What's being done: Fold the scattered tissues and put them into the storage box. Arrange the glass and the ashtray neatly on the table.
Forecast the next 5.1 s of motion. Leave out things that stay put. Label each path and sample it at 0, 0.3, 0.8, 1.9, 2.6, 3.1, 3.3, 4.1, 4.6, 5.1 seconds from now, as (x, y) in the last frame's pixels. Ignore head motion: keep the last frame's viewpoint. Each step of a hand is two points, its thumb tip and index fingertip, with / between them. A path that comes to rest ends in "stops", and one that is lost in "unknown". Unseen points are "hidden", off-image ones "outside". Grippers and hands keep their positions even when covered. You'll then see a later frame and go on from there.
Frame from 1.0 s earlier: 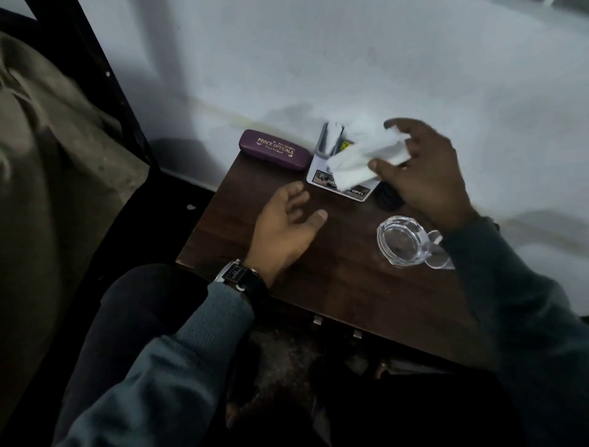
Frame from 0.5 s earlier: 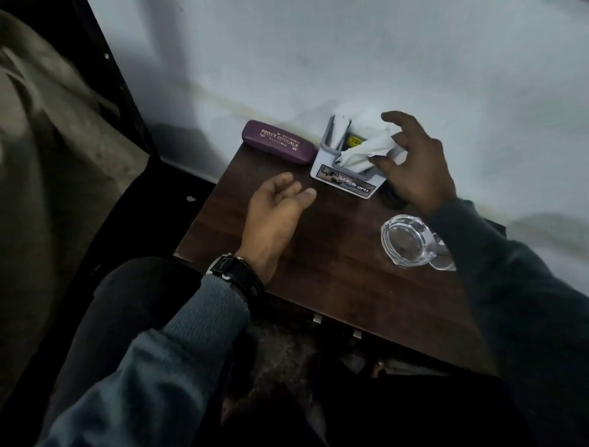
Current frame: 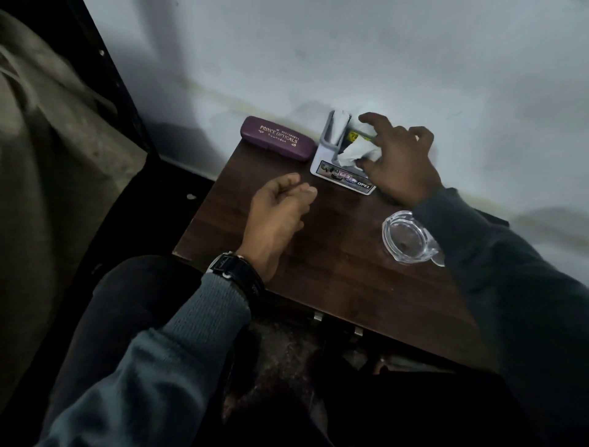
clear glass ashtray: (409, 237) (409, 237) (409, 237) (409, 237) (412, 237) (434, 234) (480, 214) (474, 216) (469, 221) (469, 221)
tall clear drinking glass: (439, 259) (439, 259) (439, 259) (484, 256) outside outside outside outside (534, 199) (524, 199)
left hand: (312, 188)/(302, 178) (314, 188)/(305, 179) (318, 190)/(308, 179) (390, 264)/(381, 221) (427, 276)/(405, 200) (441, 268)/(442, 199) (483, 245)/(486, 175) (479, 250)/(471, 164) (453, 228)/(440, 155) (430, 237)/(421, 177)
right hand: (364, 161)/(365, 121) (362, 166)/(363, 124) (359, 160)/(356, 118) (459, 273)/(459, 219) (550, 225)/outside (586, 221)/outside outside outside (474, 189)/(507, 175) (476, 188)/(509, 177)

